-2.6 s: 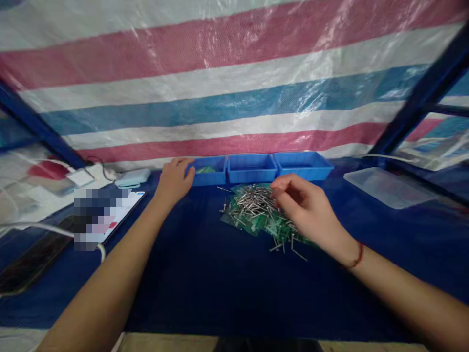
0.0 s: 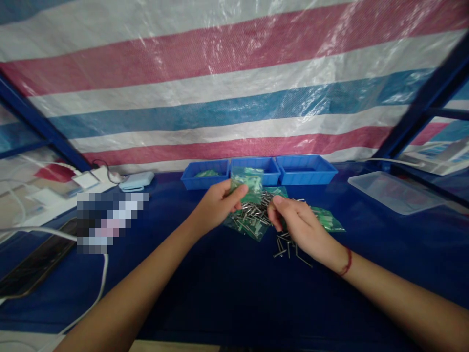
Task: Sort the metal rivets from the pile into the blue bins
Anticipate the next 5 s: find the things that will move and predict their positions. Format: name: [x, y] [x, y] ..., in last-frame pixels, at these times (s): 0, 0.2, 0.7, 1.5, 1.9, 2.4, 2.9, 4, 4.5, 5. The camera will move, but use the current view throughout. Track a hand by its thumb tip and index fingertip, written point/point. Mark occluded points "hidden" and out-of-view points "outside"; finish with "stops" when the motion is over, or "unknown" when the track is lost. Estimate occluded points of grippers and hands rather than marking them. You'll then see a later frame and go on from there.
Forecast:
small green plastic bag: [247, 184] [200, 164] hidden hidden hidden hidden hidden hidden hidden hidden
small green plastic bag: [249, 226] [249, 226] [249, 226] [256, 213] [261, 205] [266, 195] [261, 205] [208, 170] hidden hidden
small green plastic bag: hidden hidden hidden hidden hidden hidden hidden [230, 223] [230, 223] [235, 232]
left hand: [248, 186]/[241, 199] [209, 170]/[204, 177] [227, 193]/[222, 195] [256, 215]/[254, 209] [257, 211]/[253, 211] [260, 196]/[259, 205] [260, 200]/[258, 200] [211, 166]/[207, 162] [227, 187]/[231, 190] [241, 205]/[244, 209]
right hand: [274, 196]/[279, 228] [278, 192]/[279, 224] [260, 222]/[272, 231] [269, 210]/[268, 215] [272, 200]/[273, 205] [266, 208]/[267, 211] [275, 199]/[268, 184] [270, 195]/[268, 203] [249, 240]/[236, 230] [244, 244]/[247, 243]

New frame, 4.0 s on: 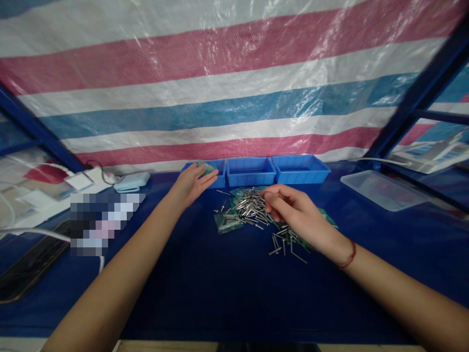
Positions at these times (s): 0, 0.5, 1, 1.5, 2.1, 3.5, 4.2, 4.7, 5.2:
small green plastic bag: [228, 221] [228, 221] [231, 231] [254, 212] [254, 195] [256, 203] [259, 195] [227, 168] hidden
left hand: [208, 166]/[204, 162] [224, 187]/[227, 190] [237, 204]/[240, 208] [253, 191]/[261, 203] [258, 201]/[254, 203] [264, 220]/[262, 181] [259, 201]/[258, 204] [225, 169]/[228, 171] [221, 166]/[219, 163]
right hand: [265, 193]/[264, 201] [245, 238]/[233, 229] [240, 242]/[243, 241] [261, 205]/[258, 210] [257, 209]/[253, 198] [266, 192]/[274, 210] [258, 207]/[268, 213] [269, 189]/[267, 189] [291, 170]/[291, 167]

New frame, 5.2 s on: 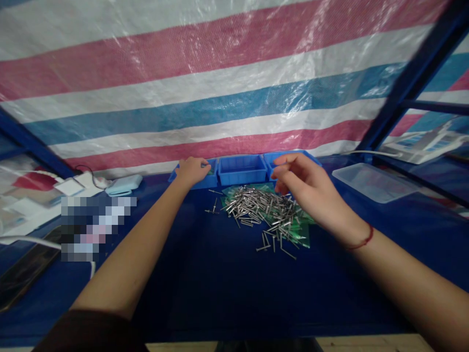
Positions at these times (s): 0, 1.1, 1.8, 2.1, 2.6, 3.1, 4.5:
small green plastic bag: hidden [316, 183] [271, 205] [280, 209] [262, 211] [268, 211] [206, 170]
left hand: [212, 166]/[209, 163] [283, 248]/[285, 245] [266, 214]/[260, 220] [258, 199]/[264, 195] [264, 204]/[267, 210] [269, 212]/[266, 217] [208, 158]/[204, 154]
right hand: [276, 169]/[277, 165] [306, 192]/[307, 181] [267, 221]/[263, 210] [281, 216]/[272, 214] [279, 204]/[271, 191] [268, 222]/[286, 239] [280, 199]/[291, 212]

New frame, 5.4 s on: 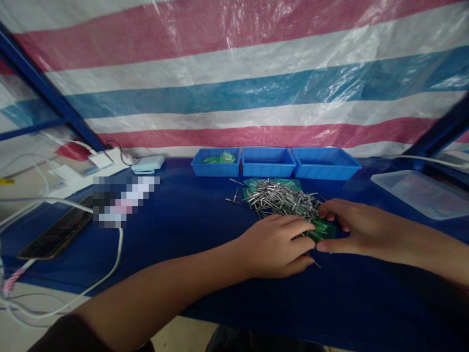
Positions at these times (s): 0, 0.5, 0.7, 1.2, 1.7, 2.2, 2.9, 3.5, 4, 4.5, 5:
small green plastic bag: [321, 230] [318, 228] [322, 224] [320, 221] [298, 209] [314, 206] [298, 206] [303, 176] [219, 149] [219, 157] hidden
left hand: [317, 262]/[310, 246] [300, 239]/[291, 234] [299, 236]/[291, 233] [315, 246]/[294, 223] [296, 212]/[283, 223] [288, 192]/[295, 216] [292, 210]/[284, 218] [260, 197]/[261, 185] [267, 209]/[262, 191] [267, 212]/[263, 189] [270, 219]/[266, 190]
right hand: [316, 240]/[319, 225] [323, 234]/[319, 223] [329, 227]/[322, 218] [323, 211]/[323, 224] [304, 218]/[299, 219] [322, 217]/[312, 207] [323, 196]/[314, 221] [304, 181]/[308, 178] [219, 147]/[217, 143] [217, 150]/[217, 150] [301, 181]/[291, 179]

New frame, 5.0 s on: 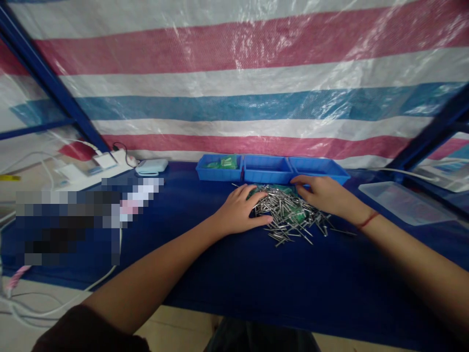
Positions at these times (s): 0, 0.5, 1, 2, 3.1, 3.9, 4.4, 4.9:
small green plastic bag: [289, 191] [286, 190] [278, 186] [275, 198] [281, 200] [259, 168] [212, 163] hidden
left hand: [272, 221]/[267, 194] [271, 222]/[268, 197] [281, 210]/[273, 179] [283, 194]/[286, 202] [291, 202]/[289, 209] [269, 207]/[263, 192] stops
right hand: [299, 188]/[289, 186] [293, 191]/[289, 185] [299, 190]/[292, 185] [299, 209]/[286, 203] [293, 202]/[294, 197] [275, 175]/[270, 167] [218, 155]/[220, 148] [285, 185]/[280, 189]

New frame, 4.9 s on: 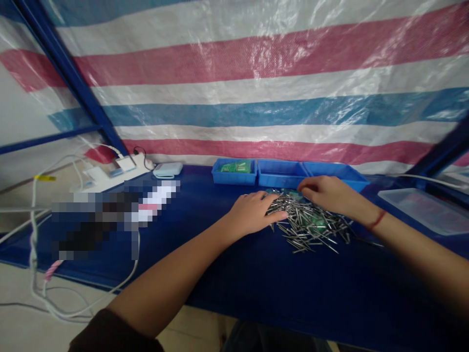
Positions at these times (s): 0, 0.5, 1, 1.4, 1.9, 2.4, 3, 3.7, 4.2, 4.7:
small green plastic bag: [295, 196] [295, 196] [293, 192] [305, 187] [299, 195] [301, 202] [304, 198] [301, 196] [293, 186] [234, 155]
left hand: [287, 214]/[278, 197] [283, 214]/[276, 195] [285, 216]/[280, 196] [294, 211]/[283, 184] [292, 197]/[290, 197] [291, 178]/[304, 206] [295, 201]/[299, 200] [302, 194]/[296, 211] [291, 194]/[289, 205] [301, 210]/[290, 222]
right hand: [302, 188]/[297, 193] [293, 194]/[298, 197] [295, 195]/[304, 197] [306, 190]/[315, 182] [297, 208]/[295, 200] [314, 207]/[300, 201] [306, 186]/[297, 204] [307, 196]/[309, 194] [302, 191]/[304, 189] [239, 156]/[236, 151]

